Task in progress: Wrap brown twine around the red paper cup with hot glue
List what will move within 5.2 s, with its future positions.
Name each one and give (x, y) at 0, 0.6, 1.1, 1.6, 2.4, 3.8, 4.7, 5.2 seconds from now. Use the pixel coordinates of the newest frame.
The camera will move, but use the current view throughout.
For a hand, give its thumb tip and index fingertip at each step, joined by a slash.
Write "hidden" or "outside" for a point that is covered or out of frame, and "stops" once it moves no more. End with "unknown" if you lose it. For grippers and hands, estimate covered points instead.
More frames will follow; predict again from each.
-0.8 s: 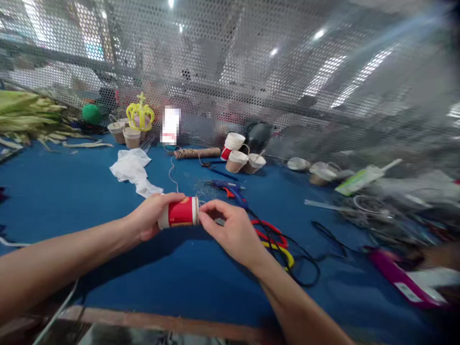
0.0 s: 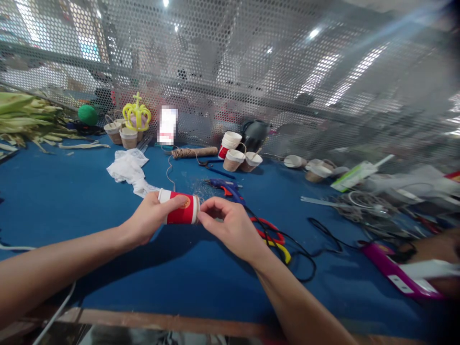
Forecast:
red paper cup: (180, 209) (182, 207) (182, 208) (186, 207) (180, 223) (184, 206) stops
blue hot glue gun: (227, 189) (227, 189) (227, 189) (227, 189) (227, 189) (227, 189) (239, 178) (215, 182)
brown twine strand: (172, 182) (173, 181) (172, 179) (169, 180) (160, 175) (167, 178) (169, 179) (170, 179)
left hand: (240, 200)/(236, 208) (241, 205)/(238, 215) (244, 203)/(246, 209) (245, 225)/(245, 223) (244, 211)/(245, 210) (235, 201)/(240, 218) (240, 218)/(241, 208) (241, 205)/(242, 210)
right hand: (249, 217)/(248, 220) (250, 217)/(249, 220) (253, 206)/(255, 215) (261, 188)/(252, 188) (219, 186)/(211, 203) (279, 188)/(278, 187) (277, 195)/(279, 196) (253, 201)/(244, 192)

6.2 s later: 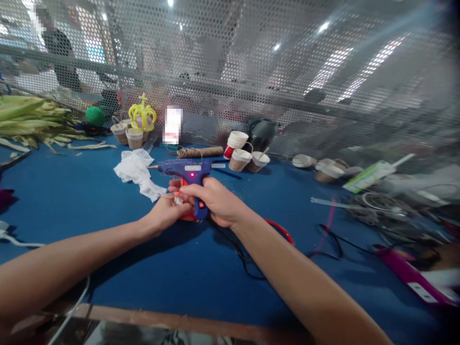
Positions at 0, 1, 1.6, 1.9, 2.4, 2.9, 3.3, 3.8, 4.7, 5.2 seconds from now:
red paper cup: (186, 210) (192, 204) stops
blue hot glue gun: (189, 173) (246, 203) (245, 214) (242, 218) (242, 216) (241, 221) (240, 212) (240, 212) (239, 211) (237, 206)
left hand: (246, 207)/(243, 208) (243, 200)/(241, 206) stops
right hand: (228, 191)/(222, 186) (280, 216)/(288, 233) (283, 224)/(291, 240) (283, 229)/(292, 244) (285, 227)/(291, 239) (286, 231)/(291, 244) (285, 221)/(289, 234) (284, 222)/(294, 241) stops

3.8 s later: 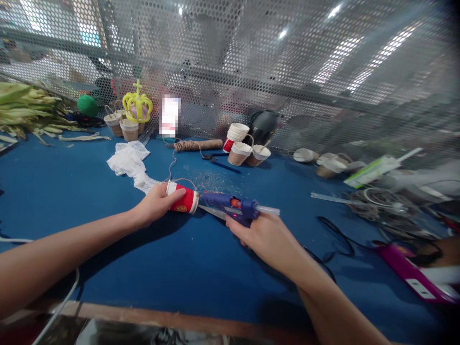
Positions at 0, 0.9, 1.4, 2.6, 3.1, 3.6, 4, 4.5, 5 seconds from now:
red paper cup: (183, 198) (183, 198) (183, 198) (182, 198) (182, 198) (182, 198) (183, 194) (186, 199) (190, 208)
blue hot glue gun: (231, 206) (231, 205) (229, 200) (228, 199) (232, 211) (240, 201) (237, 172) (235, 177) (235, 177)
brown twine strand: (171, 176) (172, 176) (171, 176) (171, 176) (171, 176) (170, 176) (168, 170) (169, 172) (183, 184)
left hand: (237, 193)/(236, 202) (238, 193)/(234, 202) (238, 193)/(234, 202) (238, 193)/(234, 202) (238, 193)/(235, 203) (238, 193)/(236, 202) (242, 196)/(244, 200) (247, 202)/(247, 205) (248, 205)/(245, 211)
right hand: (281, 218)/(291, 238) (278, 217)/(290, 237) (278, 215)/(292, 238) (278, 214)/(291, 236) (282, 224)/(293, 241) (282, 216)/(295, 231) (291, 176)/(295, 191) (254, 199)/(253, 194) (257, 199)/(266, 205)

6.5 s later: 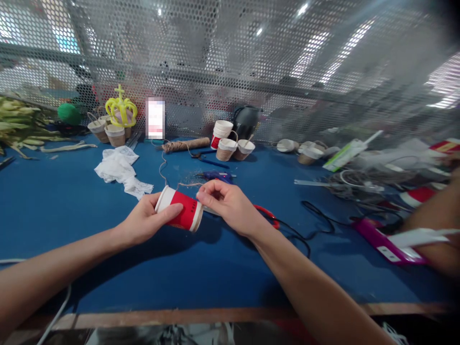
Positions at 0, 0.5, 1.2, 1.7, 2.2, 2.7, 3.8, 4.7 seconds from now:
red paper cup: (180, 209) (179, 211) (176, 214) (174, 199) (176, 197) (169, 199) (170, 209) (168, 208)
brown twine strand: (176, 185) (176, 185) (173, 189) (161, 176) (161, 175) (160, 178) (159, 184) (160, 183)
left hand: (234, 209)/(234, 211) (234, 209)/(234, 210) (234, 203)/(231, 207) (228, 202)/(231, 201) (231, 209)/(236, 205) (229, 195)/(234, 192) (234, 204)/(233, 205) (230, 203)/(224, 208)
right hand: (248, 196)/(254, 202) (245, 196)/(252, 203) (243, 197)/(251, 205) (253, 185)/(254, 204) (246, 205)/(253, 208) (239, 217)/(247, 213) (242, 205)/(224, 201) (276, 188)/(277, 183)

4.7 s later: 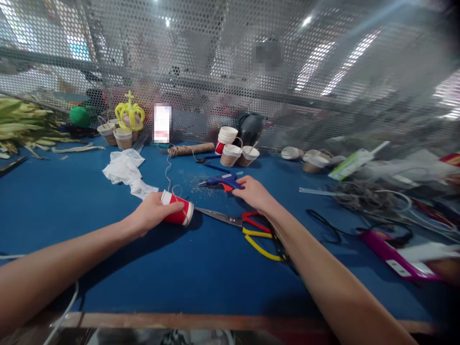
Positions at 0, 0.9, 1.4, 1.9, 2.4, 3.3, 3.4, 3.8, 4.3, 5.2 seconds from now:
blue hot glue gun: (226, 181) (229, 216) (228, 221) (227, 222) (226, 219) (225, 213) (227, 215) (225, 213) (227, 215) (226, 219)
right hand: (281, 193)/(283, 188) (267, 224)/(281, 237) (269, 226)/(280, 235) (271, 227)/(282, 237) (270, 225)/(281, 233) (270, 218)/(274, 227) (271, 220)/(277, 230) (271, 218)/(276, 228) (270, 220)/(274, 228) (272, 225)/(275, 234)

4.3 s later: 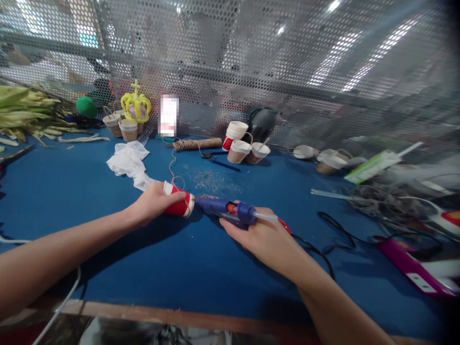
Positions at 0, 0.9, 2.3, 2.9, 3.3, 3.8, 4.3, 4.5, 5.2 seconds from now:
red paper cup: (178, 201) (177, 201) (177, 202) (178, 201) (177, 202) (178, 202) (179, 197) (179, 195) (175, 192)
blue hot glue gun: (229, 211) (227, 215) (226, 208) (228, 209) (227, 211) (227, 219) (240, 208) (243, 204) (238, 172)
brown twine strand: (174, 178) (173, 177) (173, 179) (173, 178) (173, 179) (173, 179) (170, 174) (170, 172) (165, 169)
left hand: (238, 197)/(226, 205) (237, 197)/(227, 205) (238, 199)/(226, 206) (239, 199)/(226, 205) (237, 198)/(226, 206) (236, 197)/(228, 205) (242, 199)/(240, 203) stops
right hand: (275, 219)/(278, 228) (277, 224)/(280, 233) (275, 217)/(281, 230) (275, 219)/(283, 231) (276, 220)/(278, 228) (276, 227)/(284, 238) (286, 219)/(294, 232) (286, 217)/(299, 232) (284, 181)/(287, 187)

